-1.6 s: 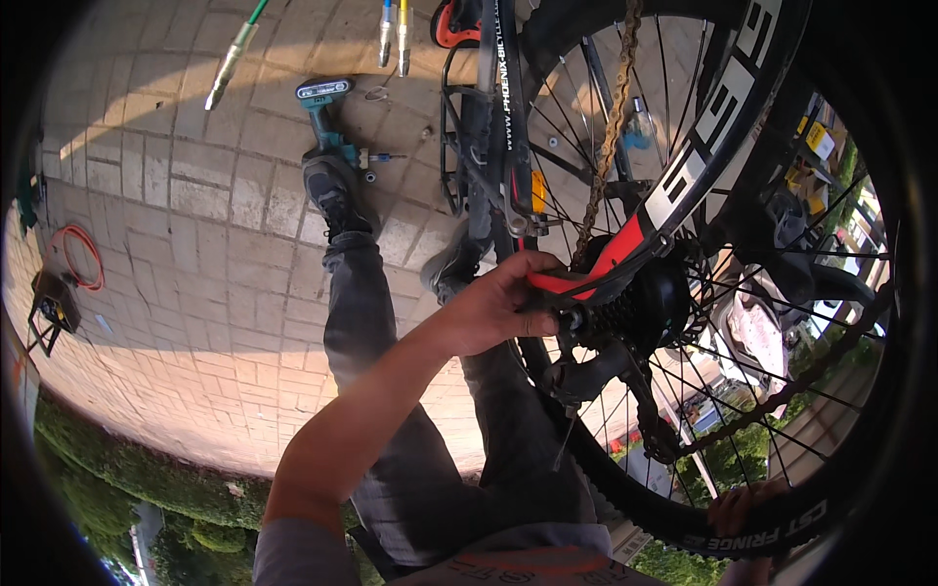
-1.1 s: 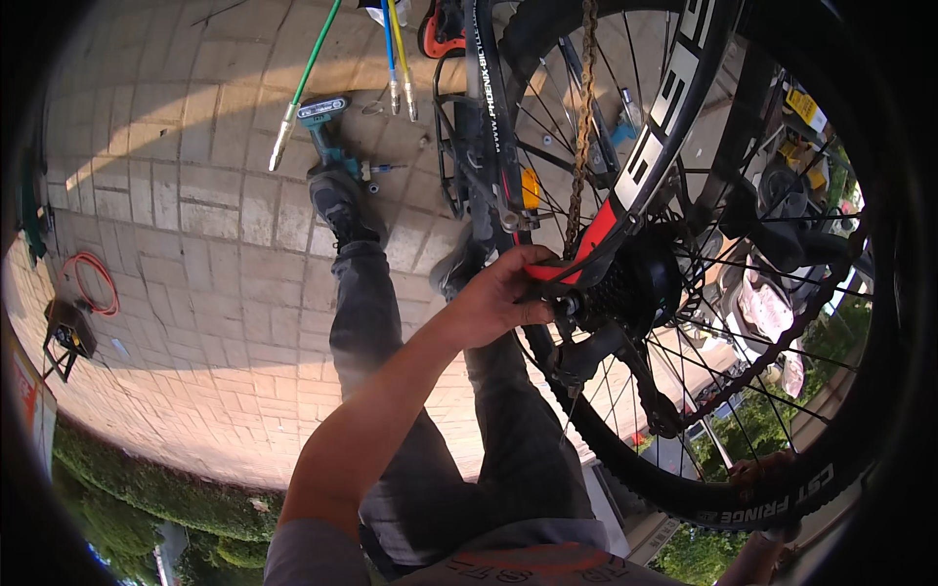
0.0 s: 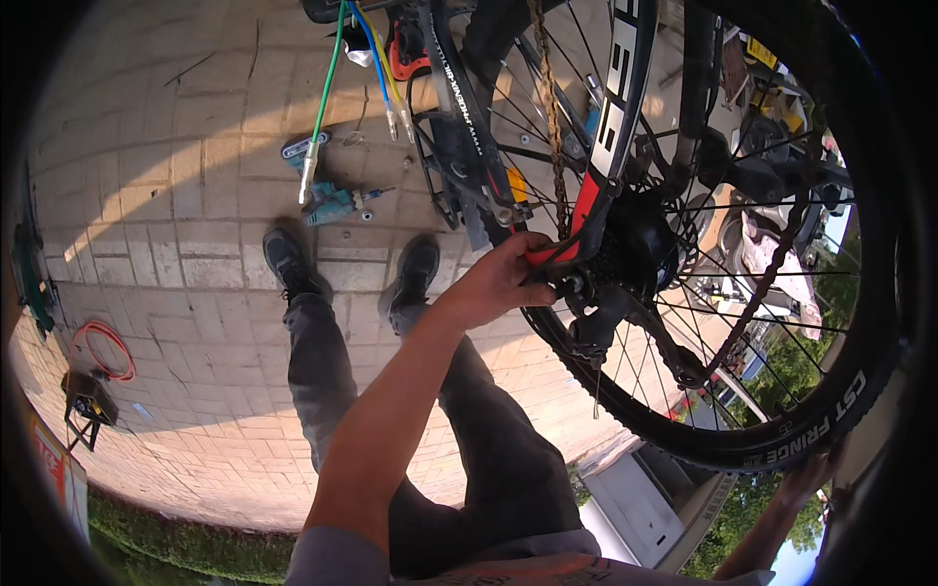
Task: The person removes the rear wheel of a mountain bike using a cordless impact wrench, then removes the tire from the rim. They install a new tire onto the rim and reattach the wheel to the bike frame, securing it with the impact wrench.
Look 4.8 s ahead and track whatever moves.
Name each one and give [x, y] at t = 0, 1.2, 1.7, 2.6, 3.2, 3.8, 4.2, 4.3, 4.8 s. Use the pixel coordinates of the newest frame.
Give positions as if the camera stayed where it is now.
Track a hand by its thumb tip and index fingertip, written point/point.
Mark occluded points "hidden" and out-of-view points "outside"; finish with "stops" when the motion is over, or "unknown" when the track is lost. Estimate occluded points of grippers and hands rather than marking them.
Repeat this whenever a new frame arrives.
rear wheel with black hub motor and knobby tire: [638, 246] [665, 214] [664, 205] [646, 246] [630, 195] [575, 251] [628, 249] [624, 250] [588, 253]
left hand: [549, 303]/[554, 245] [578, 293]/[572, 252] [572, 296]/[573, 251] [533, 286]/[507, 245] [390, 420]/[366, 378] [407, 564]/[382, 541] [390, 551]/[370, 530] [394, 543]/[378, 526] [278, 459]/[174, 362]
right hand: [817, 452]/[847, 421] [593, 294]/[619, 254] [603, 294]/[615, 262] unknown

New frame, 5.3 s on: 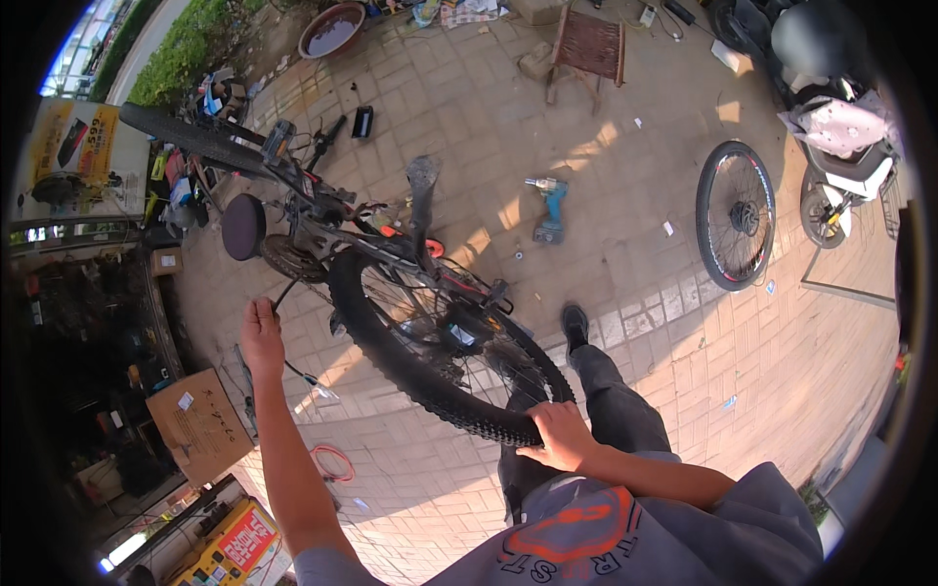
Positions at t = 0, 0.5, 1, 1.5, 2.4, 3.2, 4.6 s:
black motor cable with colored wire ends: [276, 311] [410, 108] [290, 264] [499, 90] hidden hidden hidden
left hand: [268, 296]/[273, 300] [382, 104]/[390, 90] [244, 256]/[250, 247] [499, 9]/outside [518, 516]/[511, 511] [509, 509]/[504, 501] [400, 392]/[364, 416]
right hand: [523, 452]/[531, 417] [515, 454]/[522, 420] [510, 456]/[517, 420] [510, 457]/[515, 421] [374, 353]/[395, 317] [660, 402]/[670, 379] [720, 294]/[726, 292]

